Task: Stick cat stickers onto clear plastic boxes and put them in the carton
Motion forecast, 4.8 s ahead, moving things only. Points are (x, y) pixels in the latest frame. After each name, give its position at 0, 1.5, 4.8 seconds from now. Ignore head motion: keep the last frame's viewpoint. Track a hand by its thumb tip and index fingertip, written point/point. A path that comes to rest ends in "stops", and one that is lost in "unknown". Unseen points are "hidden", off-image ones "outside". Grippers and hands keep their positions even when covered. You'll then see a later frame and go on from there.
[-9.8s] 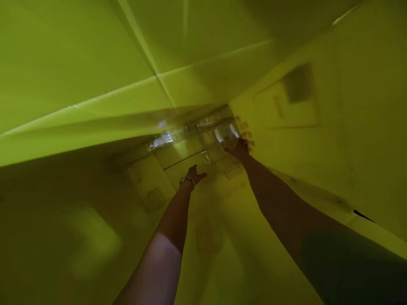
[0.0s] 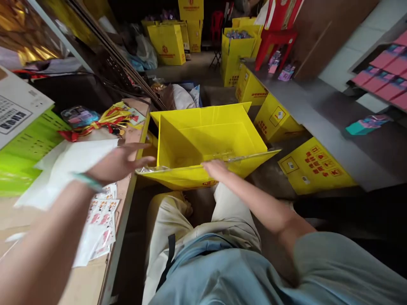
large open yellow carton: (205, 148) (229, 158) (214, 152)
right hand: (207, 169)/(204, 166) (233, 194)/(228, 191) (199, 162)/(197, 163)

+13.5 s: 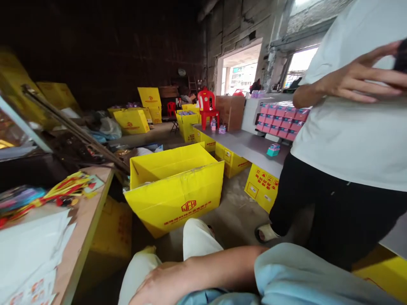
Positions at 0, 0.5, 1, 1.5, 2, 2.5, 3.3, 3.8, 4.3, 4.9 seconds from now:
right hand: outside (146, 292)/(142, 286) outside/(164, 303) outside/(88, 304) outside outside outside outside outside outside

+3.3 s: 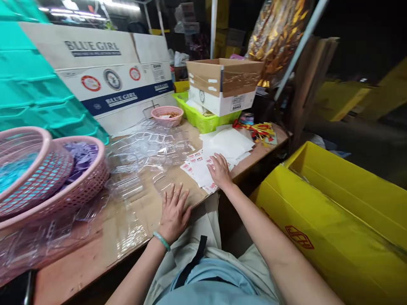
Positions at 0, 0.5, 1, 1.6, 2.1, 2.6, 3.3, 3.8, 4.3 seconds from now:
left hand: (188, 205)/(188, 191) (185, 203)/(171, 184) (190, 211)/(172, 185) unknown
right hand: (209, 167)/(210, 158) (197, 170)/(203, 160) (197, 170)/(203, 161) (196, 171)/(204, 159) (197, 171)/(203, 160) (196, 172)/(201, 161) stops

